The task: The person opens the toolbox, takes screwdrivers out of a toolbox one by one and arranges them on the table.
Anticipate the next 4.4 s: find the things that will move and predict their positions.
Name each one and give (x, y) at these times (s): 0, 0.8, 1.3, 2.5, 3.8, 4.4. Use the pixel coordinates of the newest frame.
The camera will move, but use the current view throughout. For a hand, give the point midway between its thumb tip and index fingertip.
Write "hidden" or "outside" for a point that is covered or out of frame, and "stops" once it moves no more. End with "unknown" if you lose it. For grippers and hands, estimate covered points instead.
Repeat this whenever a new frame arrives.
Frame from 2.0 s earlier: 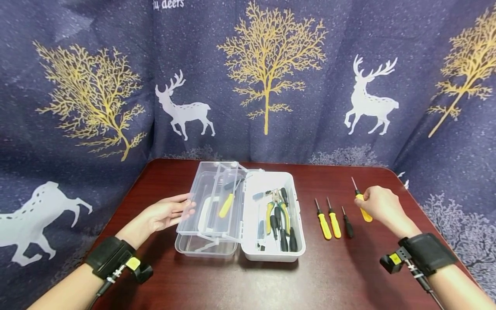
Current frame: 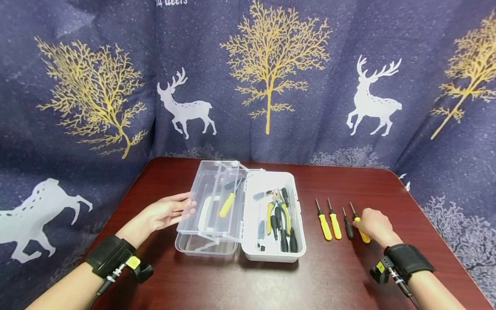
left hand: (191, 198) (190, 199) (190, 199) (190, 198) (190, 211) (200, 200)
right hand: (360, 227) (357, 229) (358, 216) (296, 218) (299, 213) (303, 214)

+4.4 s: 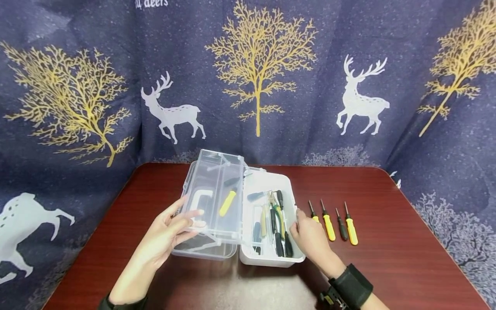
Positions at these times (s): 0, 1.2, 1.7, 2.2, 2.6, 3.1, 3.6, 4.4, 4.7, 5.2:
left hand: (188, 208) (181, 216) (180, 219) (179, 220) (179, 222) (179, 221) (174, 205) (180, 208) stops
right hand: (296, 217) (292, 217) (291, 216) (291, 216) (291, 216) (291, 216) (291, 217) (290, 217) (274, 193) (235, 189)

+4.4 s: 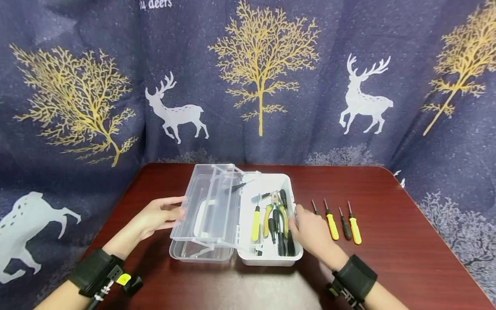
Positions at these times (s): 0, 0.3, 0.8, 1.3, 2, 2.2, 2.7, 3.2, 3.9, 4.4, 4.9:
small black screwdriver: (241, 185) (241, 185) (241, 185) (235, 190) hidden hidden hidden (247, 185) (272, 181) (293, 183) (316, 187)
right hand: (293, 216) (277, 192) (238, 188) (236, 190) (246, 193) (247, 192) (245, 194) (248, 193) (276, 187) (297, 189) (320, 193)

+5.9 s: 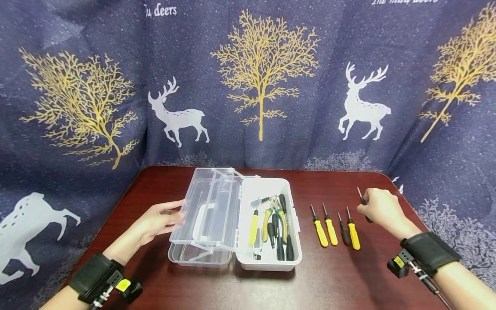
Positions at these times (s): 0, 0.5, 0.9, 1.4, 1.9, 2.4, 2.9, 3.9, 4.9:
small black screwdriver: (363, 201) (375, 208) (372, 213) (366, 219) (362, 224) (361, 225) (361, 225) (364, 232) (364, 232)
right hand: (367, 209) (378, 217) (376, 222) (371, 228) (367, 232) (366, 234) (365, 233) (348, 213) (269, 218)

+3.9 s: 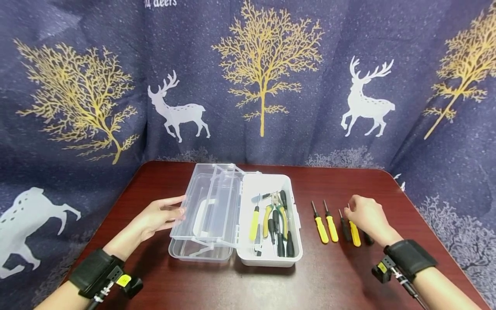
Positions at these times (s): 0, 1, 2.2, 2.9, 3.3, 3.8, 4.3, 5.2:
yellow-handled screwdriver: (256, 217) (256, 217) (254, 224) (240, 219) (239, 221) (240, 220) (248, 211) (270, 202)
right hand: (349, 210) (270, 215) (250, 222) (245, 225) (245, 231) (246, 228) (252, 219) (274, 211)

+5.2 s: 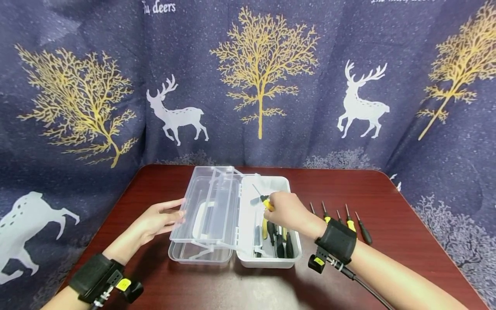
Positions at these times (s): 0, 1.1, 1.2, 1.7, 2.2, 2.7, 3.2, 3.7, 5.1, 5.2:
yellow-handled screwdriver: (268, 204) (307, 202) (312, 202) (328, 203) (343, 203) (361, 209) (373, 212) (385, 215) (377, 225) (376, 225)
right hand: (272, 212) (313, 211) (318, 212) (334, 213) (349, 214) (367, 220) (379, 224) (389, 227) (382, 234) (382, 234)

